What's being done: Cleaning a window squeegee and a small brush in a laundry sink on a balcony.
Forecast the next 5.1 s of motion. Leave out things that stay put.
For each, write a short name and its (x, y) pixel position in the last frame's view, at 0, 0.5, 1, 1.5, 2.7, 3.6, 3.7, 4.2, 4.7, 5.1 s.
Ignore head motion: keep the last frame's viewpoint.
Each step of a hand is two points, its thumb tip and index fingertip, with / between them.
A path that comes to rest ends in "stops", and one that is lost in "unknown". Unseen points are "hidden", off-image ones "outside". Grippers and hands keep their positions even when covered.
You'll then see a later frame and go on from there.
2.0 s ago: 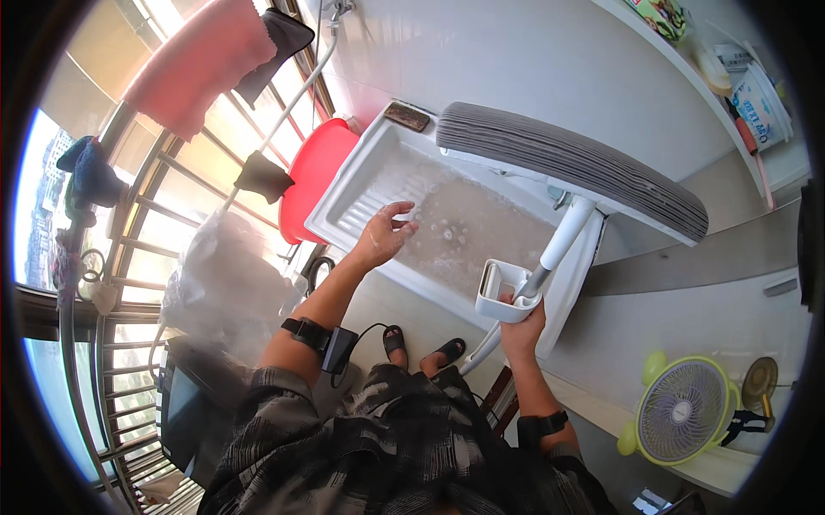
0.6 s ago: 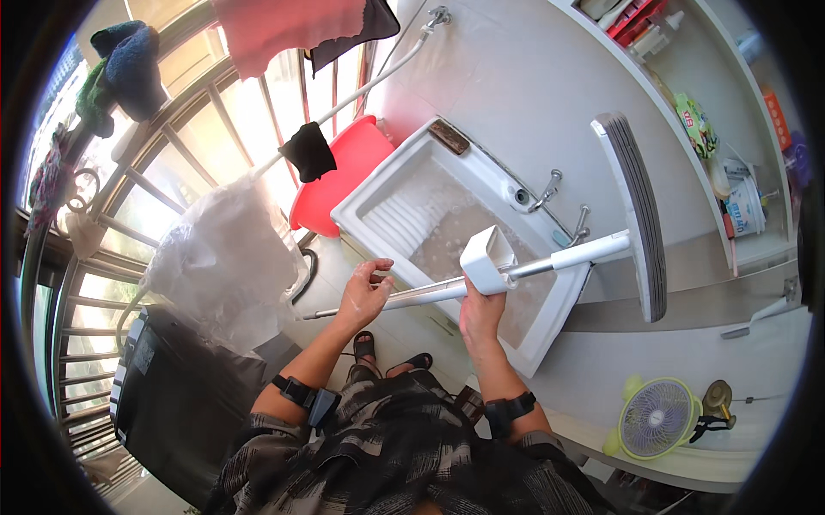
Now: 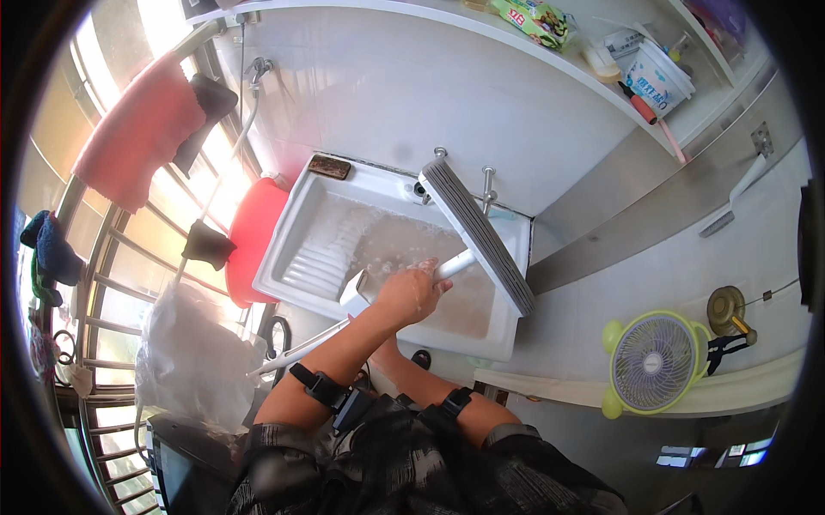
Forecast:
sponge mop with gray ribbed head and white handle: (462, 261) (439, 257) (423, 249) (422, 255) (390, 272) (402, 263) (428, 261) (441, 264) (458, 281) (491, 228)
small white scrub brush: (735, 203) (735, 203) (735, 203) (733, 211) (468, 299) (479, 282) (492, 278) (513, 287) (519, 311) (511, 294)
left hand: (441, 280)/(426, 262) (432, 270)/(418, 264) (413, 267)/(403, 254) (411, 267)/(405, 261) (387, 282)/(375, 274) (395, 272)/(384, 270) (413, 273)/(405, 267) (424, 279)/(425, 268) (441, 292)/(436, 285) (468, 254)/(459, 230)
right hand: (352, 319)/(358, 305) (433, 342)/(433, 336) (720, 196)/(727, 189) (738, 177)/(744, 184) (469, 312)/(466, 307) (500, 300)/(496, 284) (512, 299)/(509, 284) (531, 306)/(530, 293) (523, 318)/(525, 305) (524, 317)/(526, 303)

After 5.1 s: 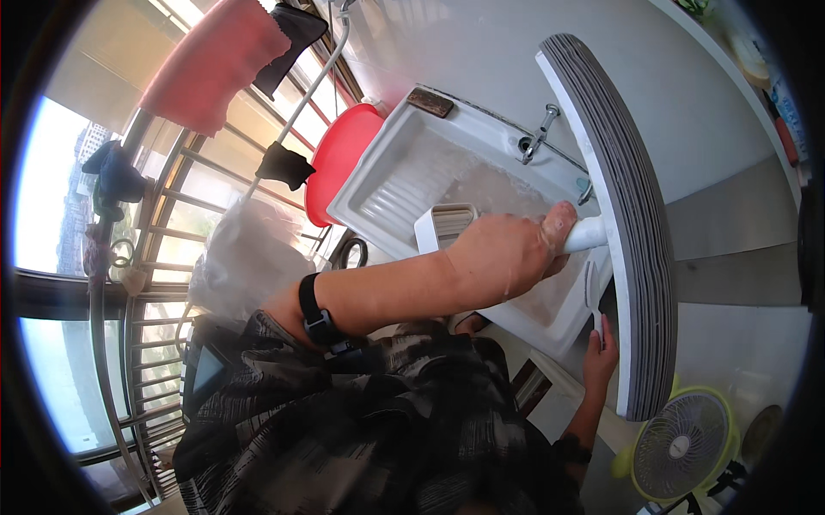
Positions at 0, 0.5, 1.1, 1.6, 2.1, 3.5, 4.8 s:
sponge mop with gray ribbed head and white handle: (592, 232) (563, 292) (528, 406) (546, 344) (547, 280) (419, 246) (409, 241)
small white scrub brush: (594, 300) (594, 295) (582, 311) (557, 317) (565, 319) (442, 235) (438, 229)
left hand: (555, 253)/(554, 221) (535, 332)/(516, 281) (504, 429)/(481, 403) (516, 369)/(515, 342) (529, 299)/(521, 283) (419, 255)/(403, 255) (407, 250)/(396, 255)
right hand: (596, 332)/(604, 317) (595, 327)/(603, 308) (588, 339)/(594, 320) (567, 342)/(573, 323) (571, 346)/(577, 328) (466, 249)/(463, 238) (454, 237)/(450, 226)

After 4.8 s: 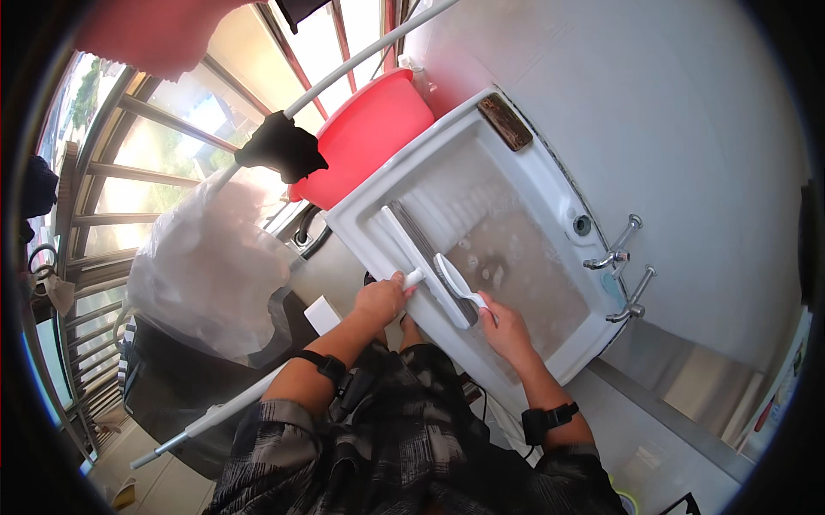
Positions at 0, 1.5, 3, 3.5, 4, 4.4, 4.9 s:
small white scrub brush: (462, 285) (474, 301) (478, 321) (479, 320) (464, 289) (428, 232) (425, 217)
right hand: (478, 304)/(476, 287) (490, 319)/(488, 303) (490, 341)/(491, 323) (490, 338)/(491, 322) (476, 307)/(475, 288) (452, 260)/(450, 241) (446, 244)/(445, 227)

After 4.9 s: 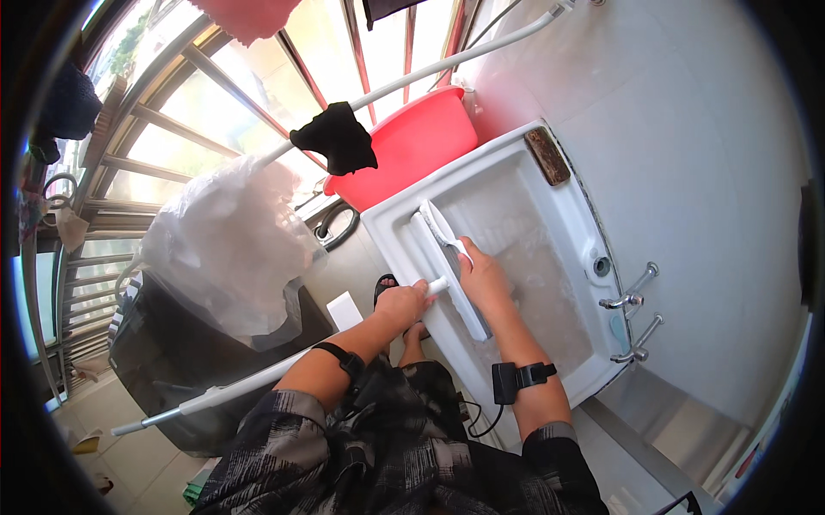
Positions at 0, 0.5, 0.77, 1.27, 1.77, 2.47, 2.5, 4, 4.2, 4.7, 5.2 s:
sponge mop with gray ribbed head and white handle: (440, 285) (443, 302) (434, 301) (432, 299) (431, 300) (417, 294) (418, 295) (405, 287) (402, 286) (412, 298) (431, 296)
small white scrub brush: (447, 233) (457, 253) (478, 316) (476, 299) (478, 308) (462, 294) (461, 280) (467, 308) (460, 288) (439, 234) (509, 304)
left hand: (433, 301)/(418, 293) (438, 316)/(422, 308) (428, 314)/(411, 304) (425, 313)/(406, 302) (423, 314)/(404, 303) (411, 309)/(393, 293) (411, 308)/(393, 292) (403, 301)/(382, 289) (401, 302)/(380, 286) (408, 310)/(393, 297) (420, 314)/(404, 302)
right hand: (464, 262)/(464, 246) (479, 281)/(479, 266) (496, 341)/(491, 335) (494, 311)/(483, 302) (501, 324)/(493, 313) (482, 312)/(475, 301) (482, 307)/(475, 296) (484, 327)/(476, 317) (478, 312)/(470, 302) (458, 253)/(450, 244) (523, 329)/(520, 314)

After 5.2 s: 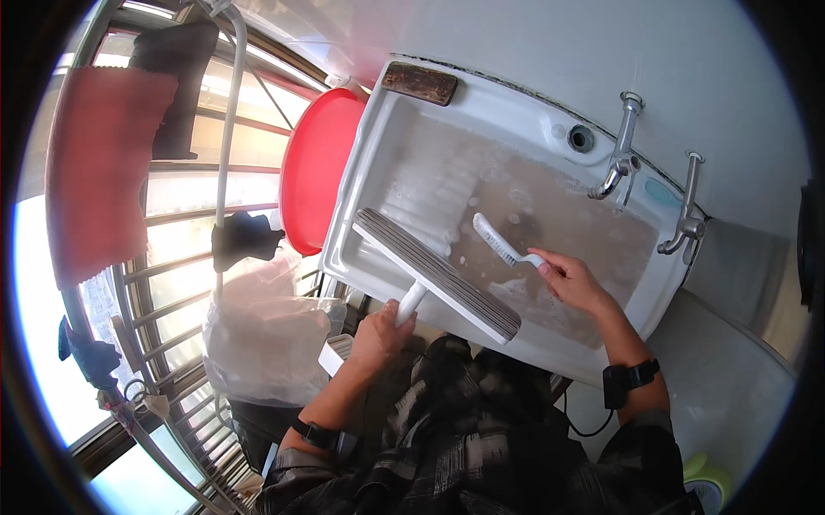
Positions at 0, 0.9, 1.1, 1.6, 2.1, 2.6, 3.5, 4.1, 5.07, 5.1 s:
sponge mop with gray ribbed head and white handle: (418, 292) (414, 271) (416, 271) (406, 274) (407, 274) (414, 276) (418, 272) (443, 283) (433, 285) (432, 285)
small white scrub brush: (508, 250) (491, 284) (457, 259) (409, 239) (403, 236) (408, 238) (459, 265) (396, 222) (413, 224) (409, 223)
left hand: (413, 317)/(396, 313) (414, 291)/(397, 305) (412, 290)/(394, 300) (402, 294)/(386, 305) (406, 296)/(390, 305) (411, 298)/(395, 309) (412, 296)/(395, 308) (437, 307)/(422, 315) (425, 312)/(405, 318) (424, 311)/(404, 317)
right hand: (538, 268)/(529, 251) (521, 305)/(515, 282) (489, 283)/(483, 260) (446, 261)/(439, 241) (445, 257)/(437, 237) (453, 260)/(446, 243) (494, 289)/(485, 271) (437, 243)/(428, 222) (443, 233)/(438, 229) (443, 233)/(438, 227)

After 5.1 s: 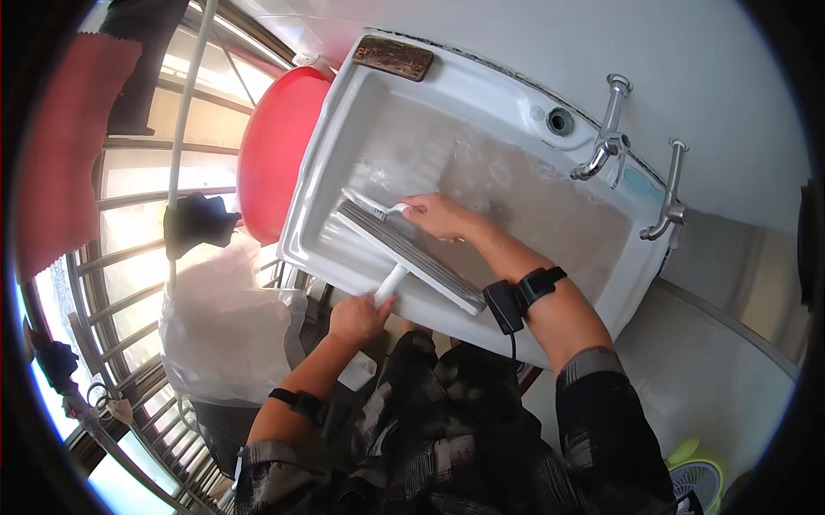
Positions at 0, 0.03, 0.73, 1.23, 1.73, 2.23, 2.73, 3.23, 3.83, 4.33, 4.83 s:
sponge mop with gray ribbed head and white handle: (398, 272) (397, 272) (380, 271) (358, 259) (357, 241) (356, 239) (392, 245) (375, 214) (362, 228) (382, 201) (370, 194)
small white scrub brush: (378, 206) (374, 204) (434, 250) (452, 263) (474, 281) (512, 286) (521, 279) (519, 256) (384, 155) (405, 207) (378, 200)
left hand: (391, 300)/(369, 308) (390, 299)/(368, 307) (374, 297)/(354, 300) (357, 286)/(337, 291) (356, 270)/(333, 297) (351, 275)/(329, 301) (371, 301)/(362, 315) (368, 256)/(352, 274) (375, 246)/(365, 257) (384, 208)/(373, 207) (376, 211)/(362, 208)
right hand: (410, 216)/(404, 211) (410, 215)/(404, 210) (469, 265)/(460, 255) (484, 280)/(475, 268) (508, 313)/(512, 287) (531, 321)/(539, 297) (537, 317)/(544, 290) (535, 310)/(544, 274) (398, 220)/(410, 199) (465, 268)/(460, 223) (460, 266)/(451, 219)

